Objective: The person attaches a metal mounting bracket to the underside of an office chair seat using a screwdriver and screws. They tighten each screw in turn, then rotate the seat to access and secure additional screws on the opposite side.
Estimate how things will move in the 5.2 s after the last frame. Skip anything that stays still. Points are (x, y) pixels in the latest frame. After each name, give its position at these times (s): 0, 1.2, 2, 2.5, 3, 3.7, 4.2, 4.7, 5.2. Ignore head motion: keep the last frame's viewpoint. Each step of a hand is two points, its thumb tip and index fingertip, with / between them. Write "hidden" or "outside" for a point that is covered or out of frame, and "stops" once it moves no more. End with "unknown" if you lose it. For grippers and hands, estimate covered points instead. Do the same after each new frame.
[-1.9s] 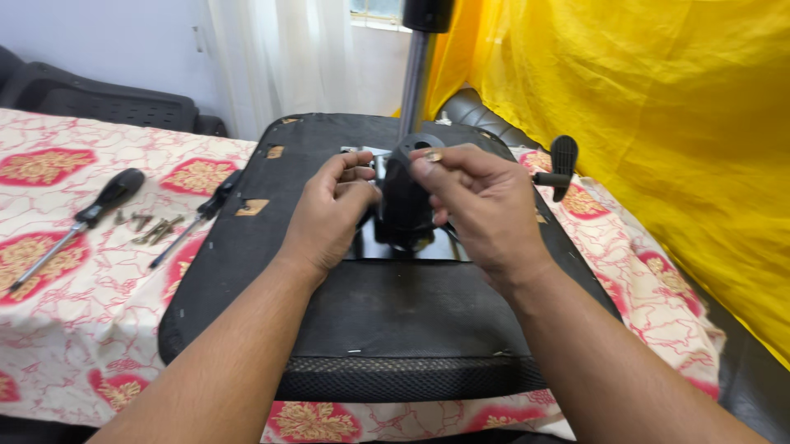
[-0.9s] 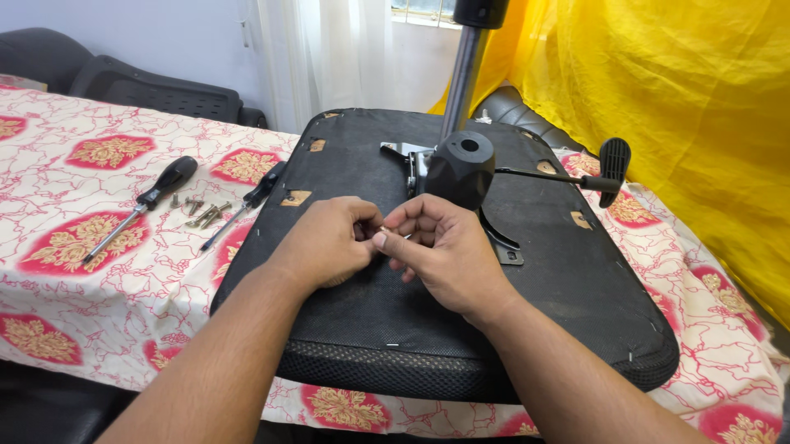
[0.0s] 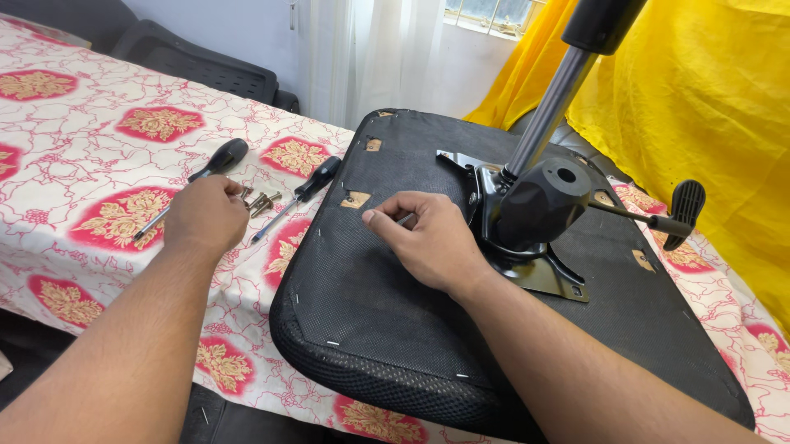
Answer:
black-handled flathead screwdriver: (301, 195) (414, 130) (440, 190) (445, 199) (544, 139) (642, 182) (602, 253) (606, 248) (609, 237)
long metal screw: hidden hidden hidden hidden (441, 107) (612, 211) (597, 238) (584, 259) (573, 277)
left hand: (238, 201)/(239, 191) (400, 152)/(400, 145) (261, 202)/(261, 187) (275, 197)/(272, 190) (438, 126)/(434, 118) (603, 218)/(586, 210) (584, 301)/(573, 270) (582, 300)/(571, 277) (593, 296)/(584, 285)
right hand: (369, 217)/(379, 226) (435, 142)/(417, 139) (439, 170)/(422, 181) (438, 179)/(428, 193) (500, 111)/(504, 135) (611, 215)/(613, 211) (589, 285)/(591, 269) (580, 290)/(591, 264) (601, 247)/(604, 264)

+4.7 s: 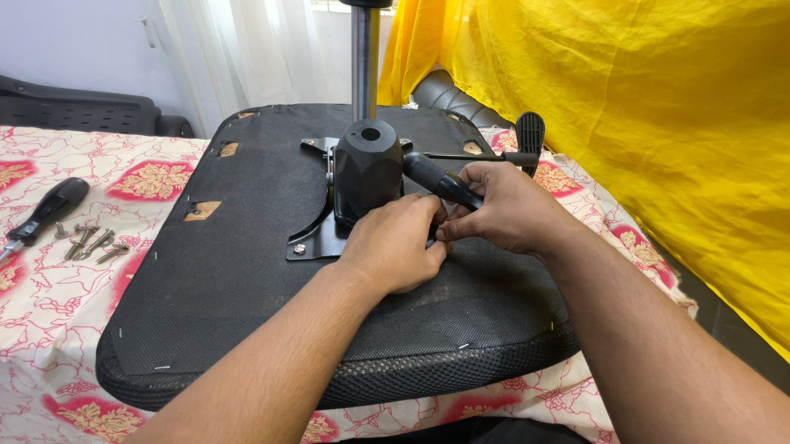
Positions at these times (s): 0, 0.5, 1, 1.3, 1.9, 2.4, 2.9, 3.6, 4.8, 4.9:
black-handled flathead screwdriver: (454, 192) (456, 181) (491, 187) (500, 185) (495, 187) (495, 187) (494, 188) (482, 190) stops
long metal screw: (427, 208) (431, 227) (439, 228) (443, 229) (439, 227) hidden hidden (438, 226) stops
left hand: (444, 246)/(434, 227) (449, 239)/(444, 231) (453, 225)/(445, 220) (451, 236)/(441, 227) (433, 229)/(444, 227) (444, 223)/(450, 219) (442, 223)/(442, 218) (441, 226)/(444, 221) (447, 230)/(449, 221) (451, 234)/(453, 226)
right hand: (440, 237)/(447, 210) (450, 193)/(459, 208) (497, 153)/(469, 164) (508, 154)/(482, 167) (503, 157)/(478, 169) (505, 156)/(478, 170) (500, 154)/(475, 167) (484, 155)/(462, 169) stops

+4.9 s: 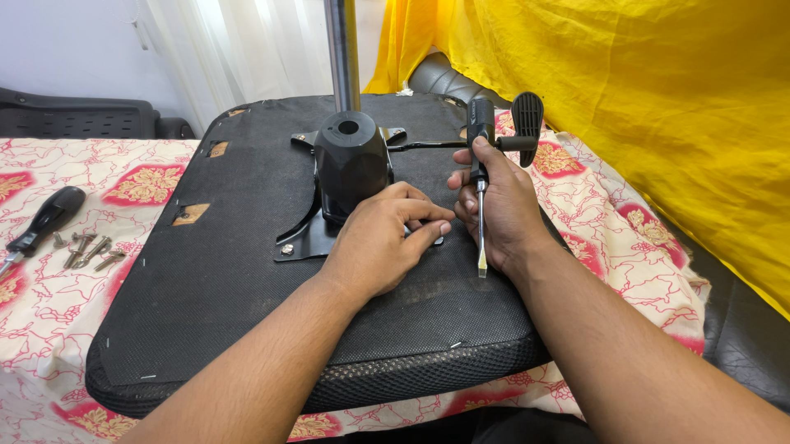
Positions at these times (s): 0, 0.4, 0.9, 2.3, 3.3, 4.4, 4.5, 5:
black-handled flathead screwdriver: (480, 179) (492, 122) (475, 118) (443, 125) (455, 127) (452, 123) (447, 126) (438, 124)
left hand: (447, 229)/(450, 220) (434, 221)/(435, 202) (433, 224)/(436, 211) (438, 229)/(439, 221) (442, 237)/(436, 223) (434, 240)/(430, 229) (439, 237)/(425, 229) (444, 239)/(429, 219)
right hand: (483, 142)/(461, 156) (508, 93)/(489, 90) (483, 90)/(467, 78) (438, 81)/outside (462, 78)/outside (466, 66)/outside (455, 72)/outside (447, 72)/outside

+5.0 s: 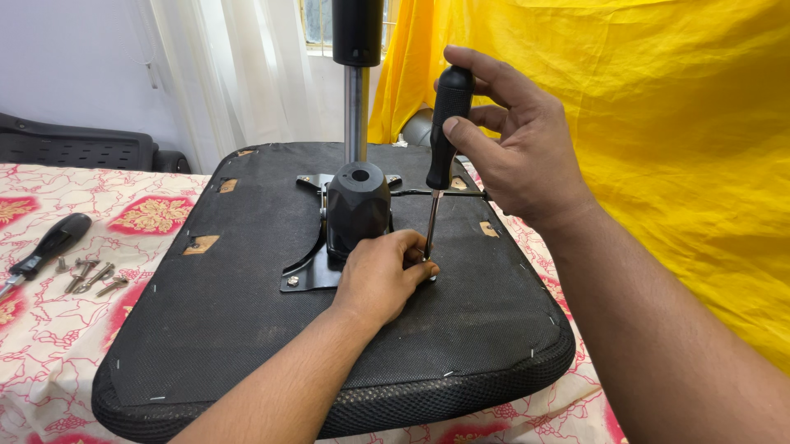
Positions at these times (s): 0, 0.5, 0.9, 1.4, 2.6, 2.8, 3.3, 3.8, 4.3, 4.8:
black-handled flathead screwdriver: (439, 170) (439, 170) (445, 168) (453, 168) (451, 196) (456, 186) (485, 200) (508, 220) (476, 232) (462, 227)
long metal screw: (426, 261) (429, 260) (431, 259) (430, 259) (439, 269) (439, 277) (439, 298) (439, 322) (446, 274) (430, 236)
left hand: (439, 269)/(425, 251) (440, 268)/(421, 260) (434, 263)/(428, 252) (438, 267)/(426, 256) (430, 265)/(431, 254) (426, 273)/(432, 264) (405, 261)/(417, 239) (415, 313)/(434, 285) (440, 284)/(429, 285) (434, 239)/(427, 236)
right hand: (449, 130)/(450, 58) (437, 129)/(446, 58) (439, 115)/(454, 66) (457, 107)/(463, 61) (442, 145)/(431, 110) (464, 124)/(464, 89) (531, 144)/(540, 135) (566, 183)/(572, 187) (500, 221)/(514, 214) (436, 239)/(425, 233)

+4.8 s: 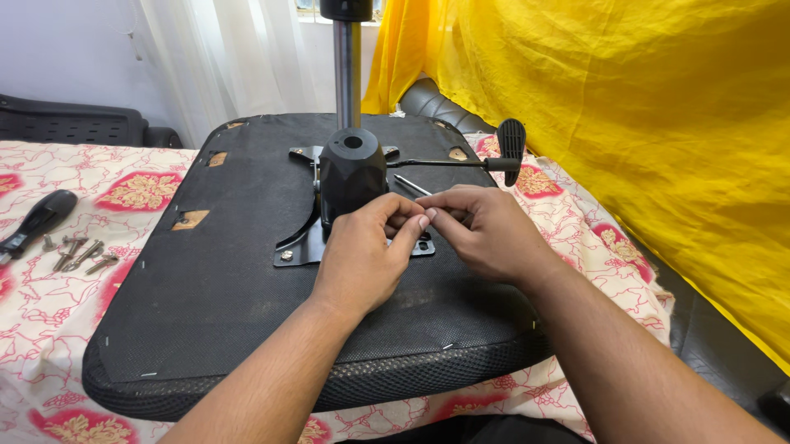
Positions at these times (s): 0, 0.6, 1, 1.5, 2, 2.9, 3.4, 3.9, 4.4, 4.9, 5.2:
long metal screw: (426, 215) (416, 208) (414, 203) (416, 207) (416, 209) (426, 224) (423, 246) stops
left hand: (429, 217)/(422, 214) (404, 217)/(305, 163) (390, 206)/(351, 196) (386, 203)/(349, 182) (386, 203)/(346, 181) (372, 223)/(312, 187) (422, 267)/(411, 203) (431, 268)/(416, 217) (430, 266)/(416, 224) (235, 170)/(229, 189) (77, 252)/(55, 238)
right hand: (433, 217)/(421, 212) (423, 198)/(420, 203) (421, 197)/(413, 205) (426, 198)/(424, 205) (426, 201)/(420, 209) (428, 214)/(423, 201) (430, 242)/(421, 233) (420, 247)/(420, 239) (431, 242)/(425, 242) (419, 173)/(436, 202) (299, 159)/(327, 191)

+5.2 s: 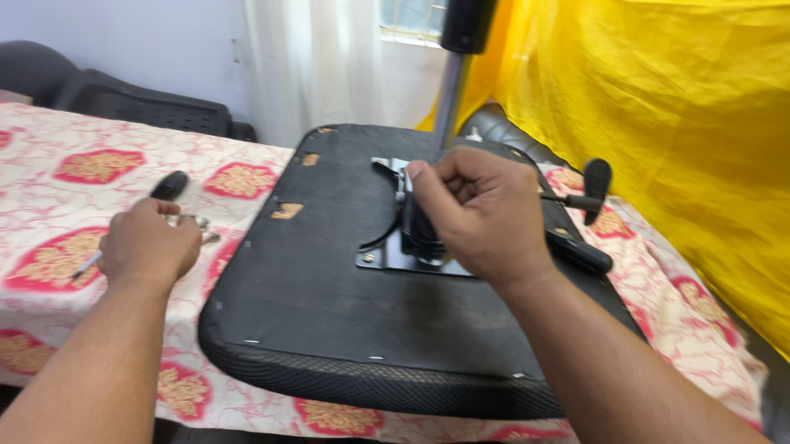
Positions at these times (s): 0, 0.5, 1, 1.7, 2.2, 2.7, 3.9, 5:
black-handled Phillips screwdriver: (130, 226) (153, 218) (135, 189) (519, 162) (571, 181) (569, 178) (558, 178) (560, 183)
left hand: (186, 224)/(170, 209) (145, 251)/(134, 230) (130, 210)/(110, 215) (499, 259)/(500, 216) (512, 262)/(509, 245) (512, 262)/(509, 248) (511, 265)/(506, 251) (512, 268)/(504, 257)
right hand: (415, 169)/(432, 201) (275, 204)/(304, 231) (282, 203)/(299, 228) (512, 123)/(516, 104) (578, 149)/(586, 125) (573, 146)/(584, 125) (544, 155)/(629, 70) (574, 109)/(599, 80)

